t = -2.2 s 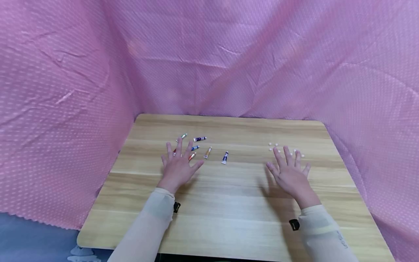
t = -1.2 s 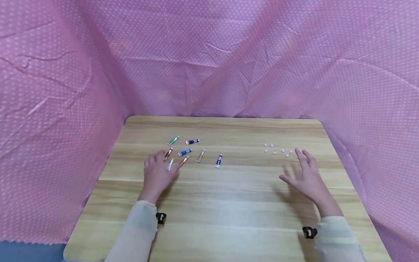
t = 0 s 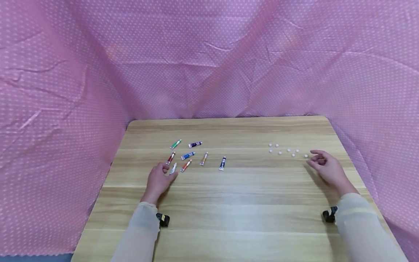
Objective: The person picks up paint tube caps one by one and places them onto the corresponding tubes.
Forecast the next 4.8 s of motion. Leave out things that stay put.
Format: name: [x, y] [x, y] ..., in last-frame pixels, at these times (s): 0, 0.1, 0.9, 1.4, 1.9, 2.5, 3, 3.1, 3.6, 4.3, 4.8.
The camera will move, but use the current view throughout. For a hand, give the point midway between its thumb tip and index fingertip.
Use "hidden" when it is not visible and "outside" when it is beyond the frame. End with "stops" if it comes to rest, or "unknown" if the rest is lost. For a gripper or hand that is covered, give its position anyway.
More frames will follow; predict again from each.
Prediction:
white paint tube: [174, 169] [173, 169] [171, 168] [171, 167] [169, 164] [168, 165] [176, 163] [179, 163] [193, 164] [211, 169] [217, 171]
small white cap: [306, 156] [306, 156] [305, 154] [305, 154] [307, 152] [310, 147] [302, 142] [298, 141] [274, 148] [238, 163] [227, 169]
left hand: [171, 170] [171, 170] [169, 169] [169, 167] [167, 166] [166, 164] [173, 163] [176, 164] [188, 165] [205, 171] [211, 171]
right hand: [305, 156] [304, 156] [300, 154] [301, 153] [302, 153] [305, 145] [297, 142] [294, 142] [270, 148] [236, 163] [224, 170]

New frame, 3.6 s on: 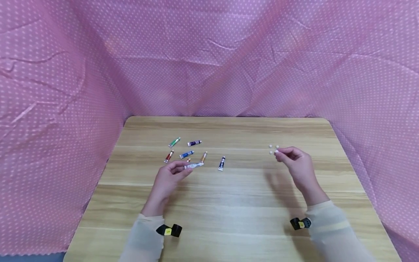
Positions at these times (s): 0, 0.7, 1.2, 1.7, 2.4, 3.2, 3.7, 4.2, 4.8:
white paint tube: [193, 166] [211, 171] [217, 174] [218, 175] [220, 175] [219, 172] [220, 173] [223, 176] [224, 174]
small white cap: [276, 151] [240, 166] [228, 173] [230, 174] [232, 174] stops
left hand: [188, 166] [205, 173] [211, 173] [212, 173] [214, 174] [213, 172] [215, 173] [219, 176] [221, 174]
right hand: [272, 152] [237, 166] [225, 173] [225, 174] [228, 171] [228, 171] [227, 172] [231, 176] [231, 174]

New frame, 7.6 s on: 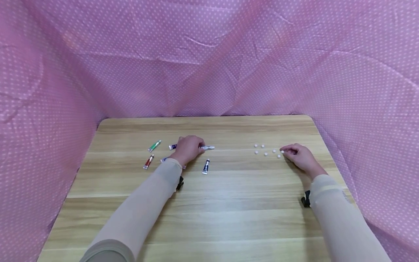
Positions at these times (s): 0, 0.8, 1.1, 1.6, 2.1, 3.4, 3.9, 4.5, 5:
dark blue paint tube: [206, 167] [206, 167] [206, 167] [206, 167] [209, 170] [204, 175] [198, 175] [197, 172] [202, 174]
small white cap: [282, 152] [282, 152] [282, 152] [282, 152] [283, 151] [289, 147] [296, 144] [287, 145] [268, 153]
left hand: [202, 149] [202, 154] [203, 167] [202, 173] [202, 174] [197, 173] [192, 171] [190, 171] [198, 175]
right hand: [279, 151] [278, 151] [278, 151] [278, 151] [278, 151] [285, 145] [290, 142] [282, 143] [264, 151]

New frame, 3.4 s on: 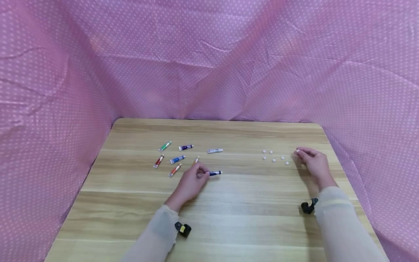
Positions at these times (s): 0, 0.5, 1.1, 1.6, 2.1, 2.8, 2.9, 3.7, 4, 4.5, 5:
dark blue paint tube: [213, 173] [208, 173] [207, 170] [211, 171] [215, 175] [218, 180] [218, 179] [217, 178] [219, 179] [219, 181] [217, 177]
small white cap: [297, 151] [304, 148] [295, 148] [276, 154] [247, 168] [229, 176] [228, 176] [227, 177] [229, 179] [230, 181] [227, 176]
left hand: [206, 172] [201, 170] [200, 169] [207, 174] [210, 176] [213, 180] [213, 179] [213, 179] [214, 179] [215, 181] [213, 178]
right hand: [293, 149] [299, 147] [290, 147] [272, 154] [245, 167] [227, 176] [226, 176] [225, 177] [226, 179] [228, 181] [225, 176]

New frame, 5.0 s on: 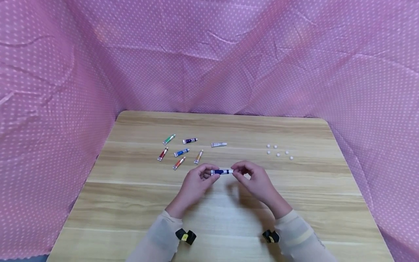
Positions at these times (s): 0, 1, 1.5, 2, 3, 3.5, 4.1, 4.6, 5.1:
dark blue paint tube: [221, 172] [221, 175] [221, 175] [224, 177] [221, 167] [221, 160] [219, 154] [218, 149] [218, 149]
small white cap: [231, 171] [231, 174] [232, 175] [235, 176] [229, 167] [229, 160] [228, 153] [226, 148] [226, 147]
left hand: [216, 172] [217, 176] [217, 176] [218, 178] [216, 168] [216, 161] [216, 155] [214, 151] [212, 151]
right hand: [229, 170] [228, 174] [229, 175] [233, 178] [291, 159] stops

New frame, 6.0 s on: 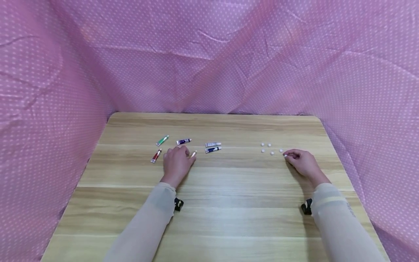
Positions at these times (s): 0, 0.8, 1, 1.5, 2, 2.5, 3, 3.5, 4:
ochre yellow paint tube: [193, 154] [190, 158] [188, 159] [184, 161] [185, 162] [192, 163] [201, 167] [210, 169] [217, 171]
small white cap: [285, 156] [287, 154] [290, 153] [292, 150] [285, 146] [271, 147] [253, 156] [235, 164] [228, 169]
left hand: [190, 156] [188, 159] [187, 160] [182, 161] [182, 162] [189, 163] [198, 166] [205, 171] [211, 173]
right hand: [281, 156] [284, 153] [285, 152] [287, 148] [280, 145] [268, 147] [250, 155] [232, 164] [225, 169]

